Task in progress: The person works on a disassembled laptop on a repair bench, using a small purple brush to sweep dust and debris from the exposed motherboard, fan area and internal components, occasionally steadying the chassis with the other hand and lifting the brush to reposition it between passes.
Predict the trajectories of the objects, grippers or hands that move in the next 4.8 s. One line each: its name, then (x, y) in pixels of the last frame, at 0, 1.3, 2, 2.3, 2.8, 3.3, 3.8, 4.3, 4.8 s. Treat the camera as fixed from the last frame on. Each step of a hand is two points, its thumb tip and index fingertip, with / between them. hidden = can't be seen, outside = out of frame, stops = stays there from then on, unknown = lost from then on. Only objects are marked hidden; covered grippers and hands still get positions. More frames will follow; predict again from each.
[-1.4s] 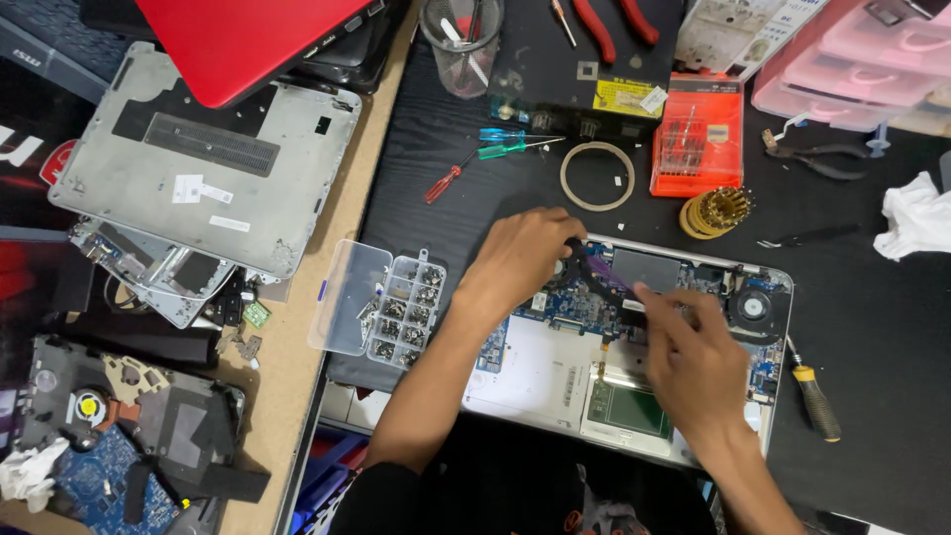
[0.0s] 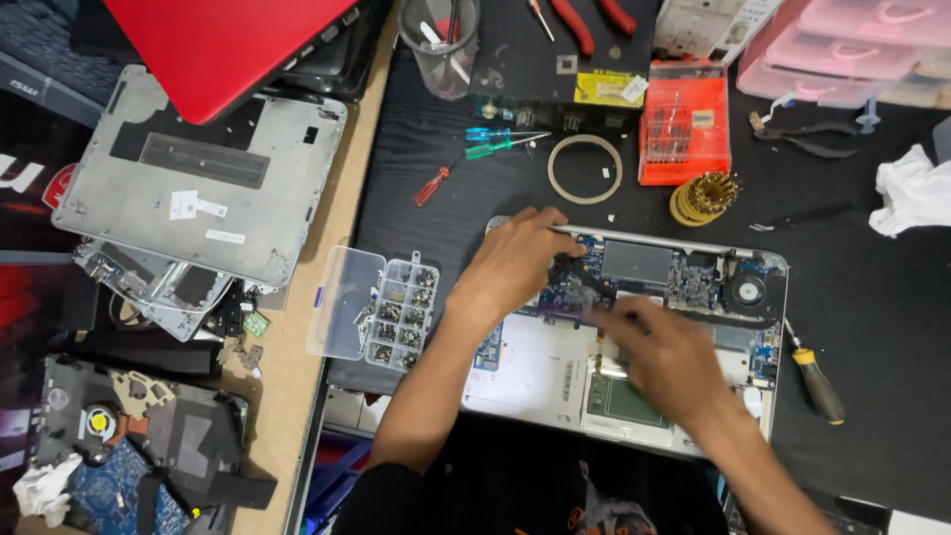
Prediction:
small purple brush: (594, 314) (530, 379) (557, 372) (568, 353) (610, 279) (606, 296) (614, 293) (636, 321) (625, 324)
left hand: (542, 262)/(571, 258) (532, 262)/(581, 250) (529, 259)/(580, 251) (544, 257)/(569, 261) (552, 280)/(572, 258) (551, 281)/(579, 251) (540, 282)/(581, 247) (546, 265)/(580, 251) (577, 296)/(573, 257)
right hand: (623, 329)/(595, 325) (567, 395)/(538, 381) (569, 395)/(551, 375) (623, 363)/(587, 363) (669, 296)/(630, 289) (673, 311)/(621, 292) (679, 325)/(634, 296) (668, 349)/(647, 327) (672, 346)/(640, 336)

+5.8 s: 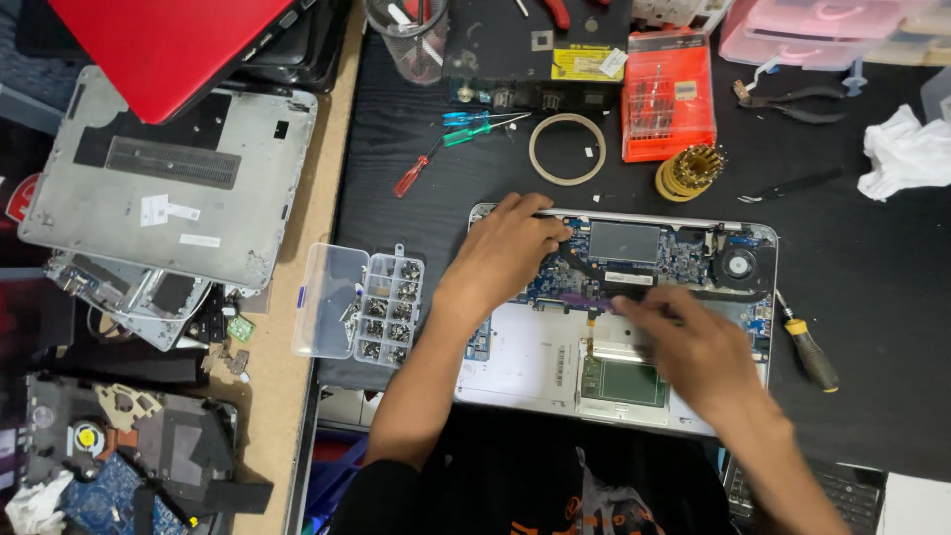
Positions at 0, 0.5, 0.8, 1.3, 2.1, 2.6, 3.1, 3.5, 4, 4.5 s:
small purple brush: (600, 305) (623, 295) (586, 290) (627, 301) (656, 302) (678, 315) (694, 291) (699, 273) (645, 265) (646, 227)
left hand: (546, 241)/(566, 234) (547, 241)/(567, 234) (547, 240)/(567, 233) (565, 243)/(567, 234) (614, 281)/(621, 284) (628, 292)/(622, 282) (630, 284)/(626, 279) (627, 286)/(628, 275) (592, 235)/(604, 231) (542, 216)/(554, 206)
right hand: (659, 323)/(618, 301) (660, 317)/(645, 296) (637, 312)/(605, 287) (681, 346)/(644, 299) (672, 298)/(698, 295) (704, 344)/(693, 312) (727, 321)/(718, 287) (733, 304)/(719, 270) (681, 282)/(662, 275) (683, 249)/(667, 240)

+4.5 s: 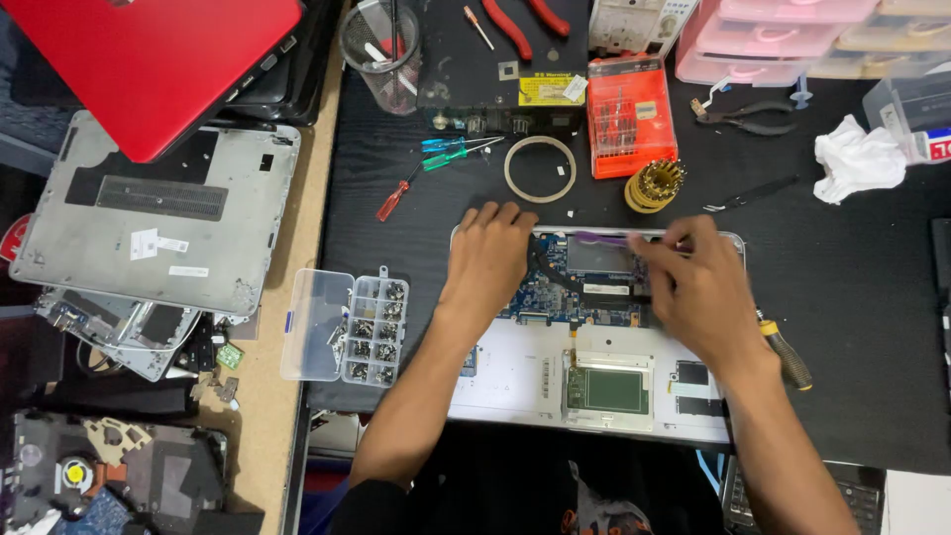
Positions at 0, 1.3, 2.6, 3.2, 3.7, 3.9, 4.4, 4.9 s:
small purple brush: (618, 241) (644, 254) (572, 242) (540, 312) (515, 288) (503, 316) (475, 373) (500, 313)
left hand: (520, 234)/(531, 224) (513, 241)/(534, 226) (507, 241)/(517, 230) (494, 243)/(509, 228) (485, 242)/(509, 231) (487, 241)/(510, 233) (489, 237)/(506, 240) (495, 239)/(513, 238)
right hand: (654, 260)/(638, 252) (679, 280)/(663, 252) (595, 258)/(589, 251) (568, 327)/(567, 331) (545, 298)/(548, 303) (527, 330)/(533, 337) (492, 371)/(525, 375) (519, 318)/(534, 324)

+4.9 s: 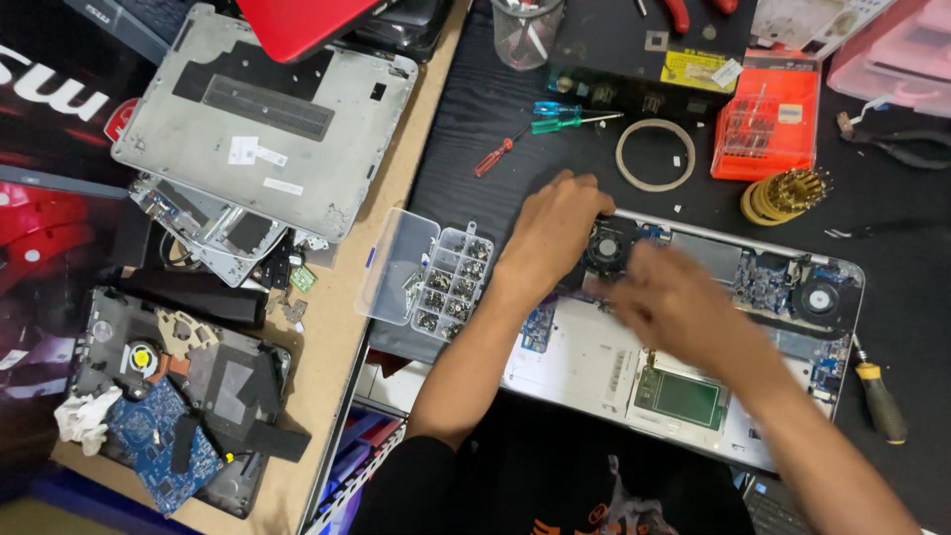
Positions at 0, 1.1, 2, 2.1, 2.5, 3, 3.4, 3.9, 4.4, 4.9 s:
small purple brush: (588, 294) (567, 295) (580, 271) (576, 268) (601, 274) (567, 265) (571, 248) (577, 253) (604, 238) (593, 231)
left hand: (585, 219)/(605, 222) (587, 216)/(602, 224) (546, 216)/(576, 206) (543, 214)/(573, 200) (567, 261)/(567, 206) (570, 290)/(547, 267) (569, 296)/(563, 259) (578, 293)/(567, 254) stops
right hand: (609, 303)/(622, 313) (587, 309)/(608, 320) (622, 304)/(590, 283) (609, 300)/(586, 275) (644, 334)/(611, 277) (613, 317)/(580, 267) (591, 308)/(582, 253) (613, 323)/(589, 257) (644, 292)/(613, 244) (624, 282)/(601, 238)

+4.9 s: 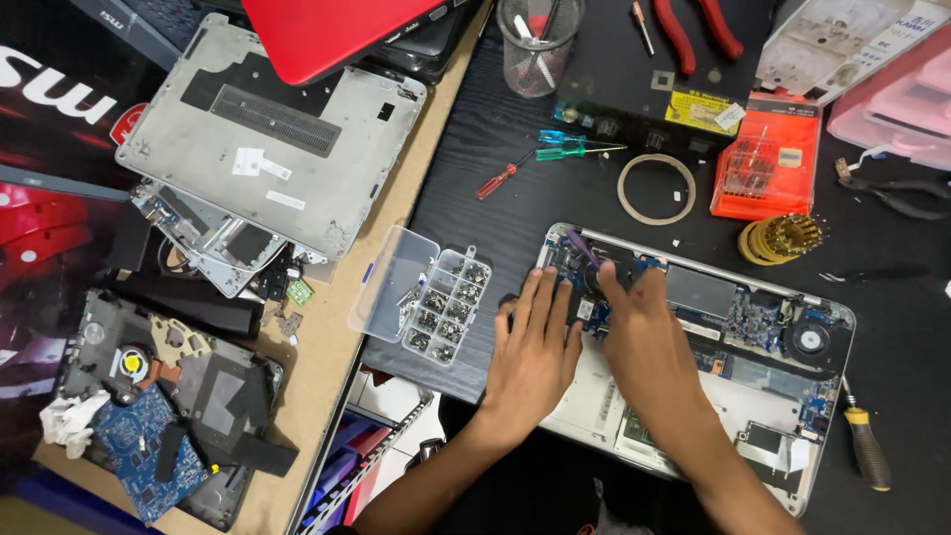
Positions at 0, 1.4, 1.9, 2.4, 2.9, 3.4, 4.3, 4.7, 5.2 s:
small purple brush: (594, 262) (637, 276) (633, 257) (663, 287) (682, 329) (754, 336) (710, 367) (717, 371) (758, 378)
left hand: (580, 323)/(568, 283) (579, 324)/(571, 287) (580, 325)/(569, 287) (580, 324)/(570, 285) (578, 326)/(569, 287) (579, 328)/(569, 287) (579, 328)/(570, 286) (579, 328)/(568, 287) (598, 346)/(607, 317)
right hand: (623, 314)/(601, 270) (679, 327)/(647, 282) (694, 298)/(647, 255) (686, 343)/(676, 288) (702, 391)/(695, 340) (811, 393)/(779, 339) (759, 401)/(736, 366) (763, 409)/(745, 374) (797, 421)/(784, 383)

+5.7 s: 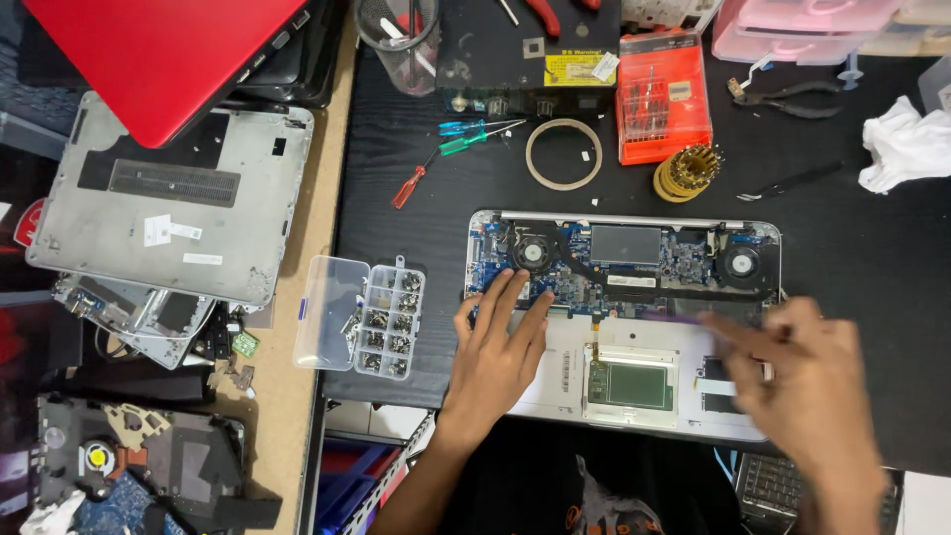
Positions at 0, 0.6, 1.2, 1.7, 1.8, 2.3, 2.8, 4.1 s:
small purple brush: (688, 318) (629, 305) (591, 274) (615, 283) (630, 284) (601, 254) (605, 261) (674, 265)
left hand: (542, 324)/(552, 299) (529, 318)/(536, 293) (527, 312)/(527, 282) (532, 313)/(529, 275) (535, 317)/(529, 275) (535, 314)/(533, 277) (538, 313)/(535, 275) (642, 303)/(648, 224)
right hand: (726, 357)/(727, 335) (675, 330)/(648, 297) (629, 289)/(605, 277) (657, 311)/(637, 297) (677, 324)/(658, 285) (635, 277)/(613, 260) (641, 295)/(615, 266) (676, 348)/(686, 271)

